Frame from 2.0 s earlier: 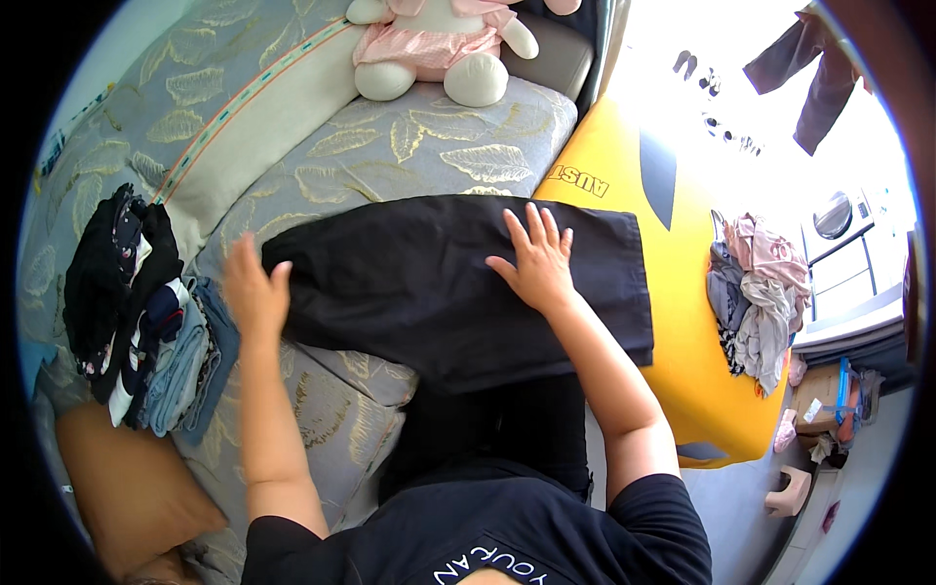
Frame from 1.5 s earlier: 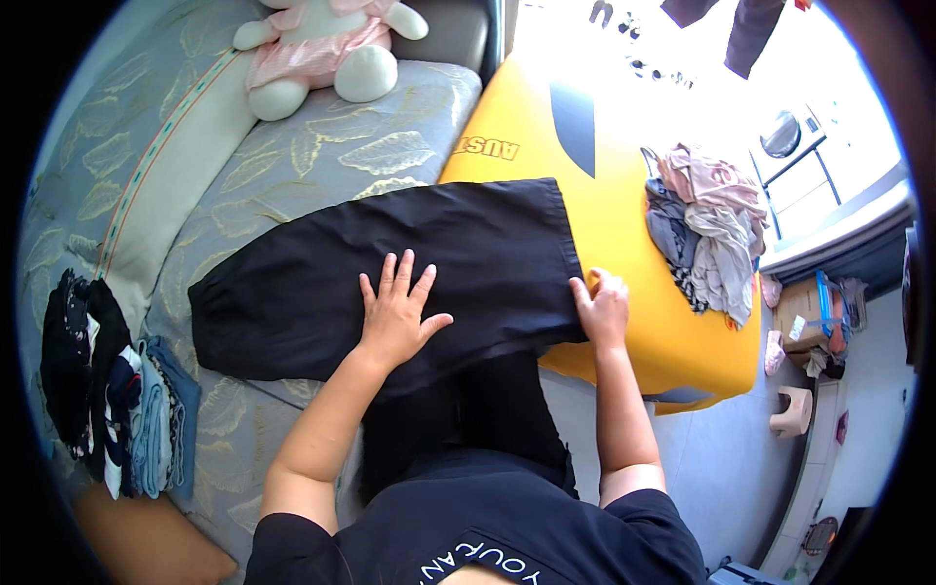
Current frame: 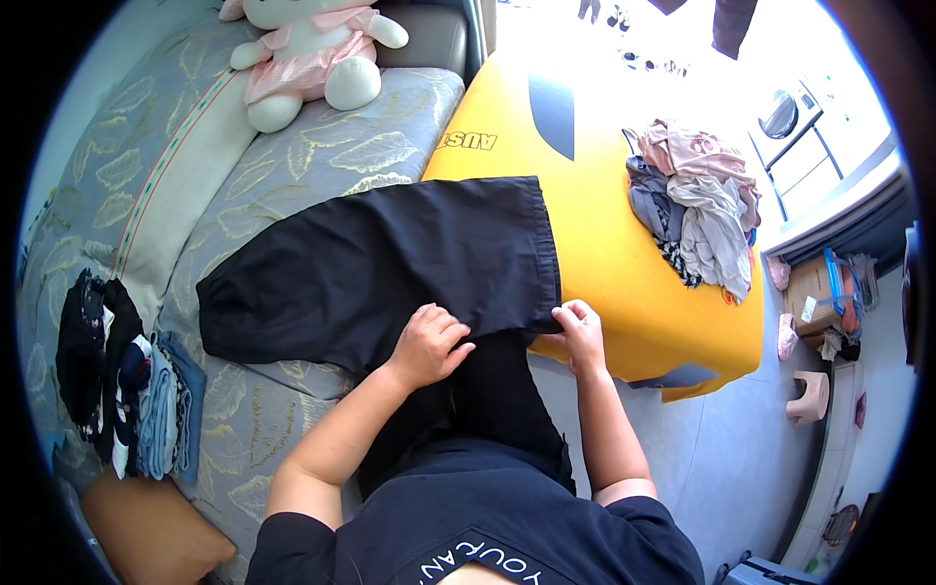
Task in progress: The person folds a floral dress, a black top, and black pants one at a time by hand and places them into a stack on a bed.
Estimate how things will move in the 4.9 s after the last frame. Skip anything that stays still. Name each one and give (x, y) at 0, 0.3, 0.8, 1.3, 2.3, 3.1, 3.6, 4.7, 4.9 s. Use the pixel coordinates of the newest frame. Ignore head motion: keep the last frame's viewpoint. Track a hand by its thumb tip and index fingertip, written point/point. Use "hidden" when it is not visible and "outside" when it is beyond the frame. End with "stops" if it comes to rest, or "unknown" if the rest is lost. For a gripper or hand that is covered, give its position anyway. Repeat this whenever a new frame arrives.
black pants: (395, 266) (385, 265) (413, 263) (399, 266) (363, 273) (374, 278) (359, 286) (332, 289) (326, 292)
left hand: (469, 346)/(466, 327) (483, 337)/(478, 277) (439, 346)/(450, 313) (463, 357)/(446, 296) (364, 269)/(354, 251) (397, 256)/(384, 226) (269, 354)/(285, 356) (258, 339)/(256, 316) (261, 340)/(257, 315)
right hand: (552, 304)/(554, 308) (560, 252)/(563, 243) (610, 258)/(613, 254) (577, 243)/(579, 229) (425, 312)/(428, 283) (475, 275)/(476, 283) (457, 269)/(459, 257) (393, 240)/(400, 207) (324, 278)/(337, 244)

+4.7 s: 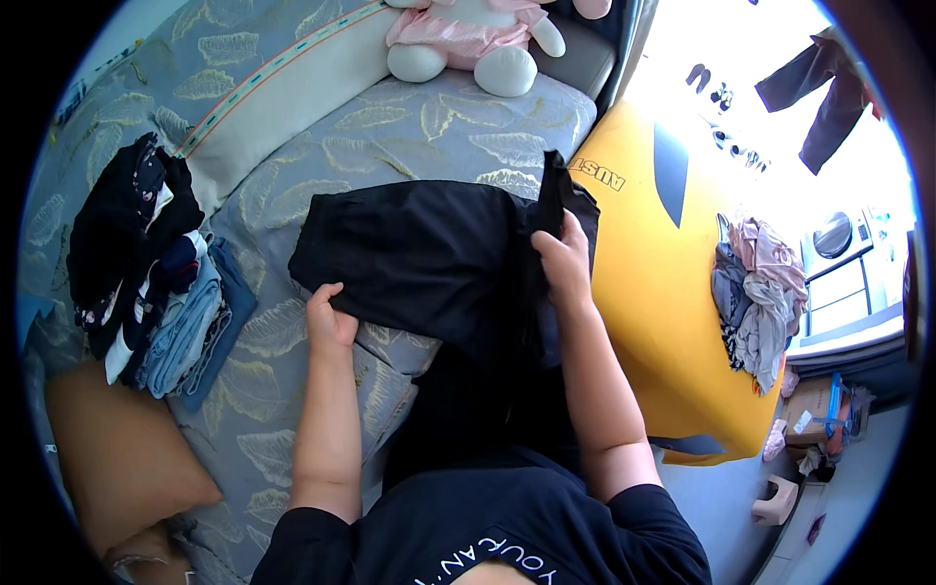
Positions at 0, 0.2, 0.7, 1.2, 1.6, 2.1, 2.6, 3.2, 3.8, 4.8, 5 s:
black pants: (446, 263) (434, 264) (431, 264) (446, 259) (451, 264) (473, 265) (517, 260) (518, 274) (520, 281) (378, 268) (391, 278)
left hand: (339, 283)/(340, 258) (340, 285)/(339, 257) (335, 286)/(322, 250) (321, 270)/(330, 249) (320, 263)/(339, 245) (423, 258)/(405, 217) (528, 298)/(531, 280) (503, 262)/(501, 230) (463, 302)/(473, 298) (415, 264)/(392, 220) (375, 284)/(337, 253)
right hand: (528, 242)/(540, 212) (444, 250)/(462, 220) (431, 257)/(459, 224) (572, 246)/(566, 226) (515, 240)/(536, 209) (499, 226)/(489, 213) (539, 278)/(590, 238) (558, 313)/(599, 293) (565, 296)/(556, 287) (403, 273)/(412, 262) (348, 244)/(340, 214)

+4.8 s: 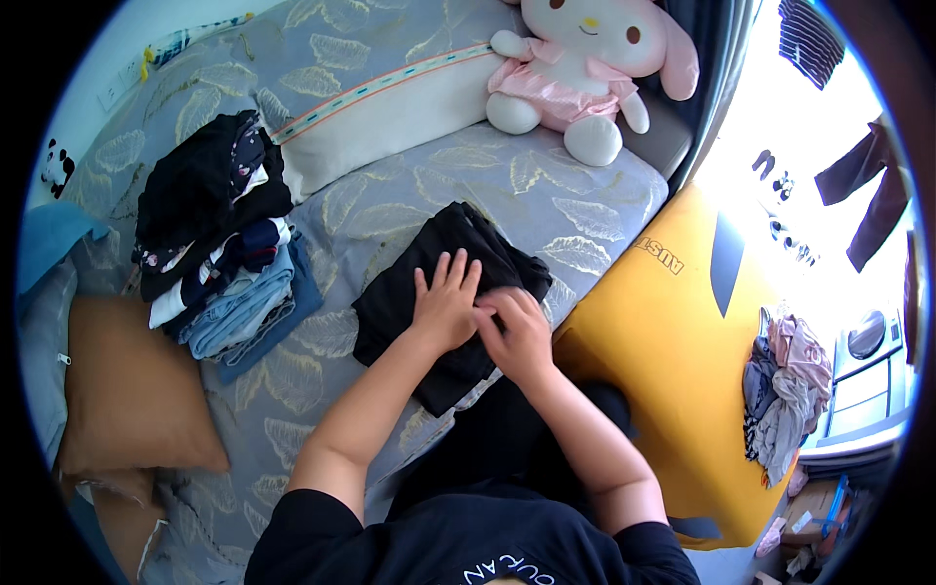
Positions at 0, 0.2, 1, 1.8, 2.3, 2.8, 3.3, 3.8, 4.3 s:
black pants: (446, 303) (454, 314) (455, 215) (463, 279) stops
left hand: (482, 308)/(470, 262) (441, 316)/(410, 279) (372, 277)/(379, 262) (474, 324)/(459, 278) (446, 302)/(429, 265) (449, 292)/(433, 256) (448, 291)/(432, 256) unknown
right hand: (475, 314)/(485, 306) (426, 274)/(424, 245) (555, 231)/(560, 195) (550, 303)/(565, 304) (543, 288)/(562, 276) (500, 251)/(522, 217) (528, 237)/(545, 213) (556, 328)/(565, 324) (537, 328)/(547, 326)

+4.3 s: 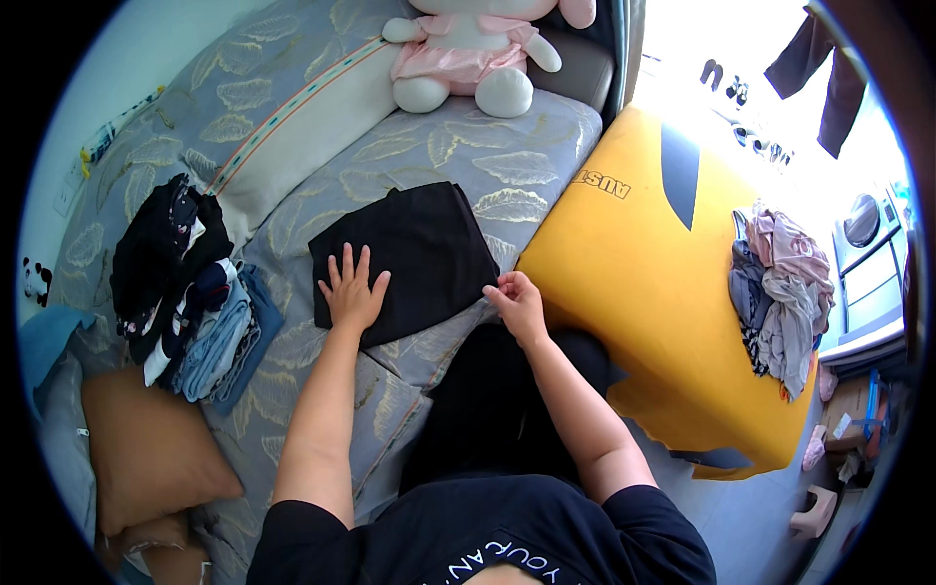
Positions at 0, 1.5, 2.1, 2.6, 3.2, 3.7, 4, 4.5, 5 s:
black pants: (407, 260) (395, 259) (409, 279) (400, 289) (386, 311) (91, 214) (137, 261) (156, 232) (156, 232)
left hand: (386, 277)/(364, 249) (390, 214)/(378, 193) (398, 319)/(382, 304) (333, 349)/(318, 341) (363, 346)/(361, 324) (80, 272)/(70, 272) (137, 295)/(118, 290) (438, 275)/(430, 249) (685, 325)/(689, 299)
right hand: (485, 290)/(495, 285) (443, 238)/(442, 227) (514, 285)/(519, 276) (485, 268)/(506, 258) (441, 300)/(458, 270) (133, 193)/(164, 158) (172, 272)/(191, 219) (430, 286)/(430, 274) (763, 306)/(780, 304)

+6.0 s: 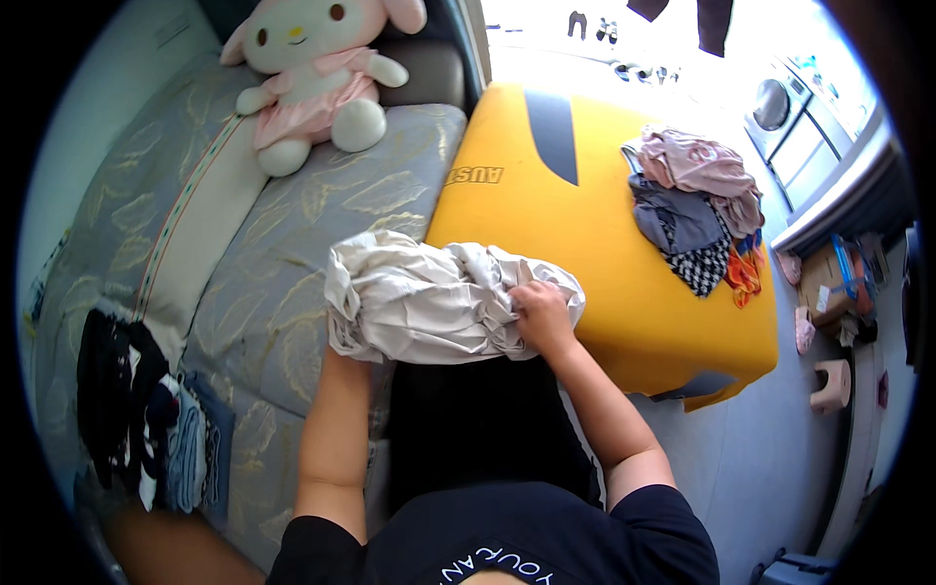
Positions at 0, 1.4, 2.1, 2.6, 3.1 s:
light gray garment: (439, 300) (375, 344) (470, 290) (390, 364) (430, 325)
left hand: (373, 267)/(382, 245) (241, 299)/(299, 270) (417, 298)/(442, 287) (376, 338)/(404, 323) (319, 351)/(328, 346)
right hand: (517, 297)/(516, 286) (441, 406)/(428, 397) (482, 312)/(480, 297) (464, 321)/(465, 309) (620, 235)/(615, 231)

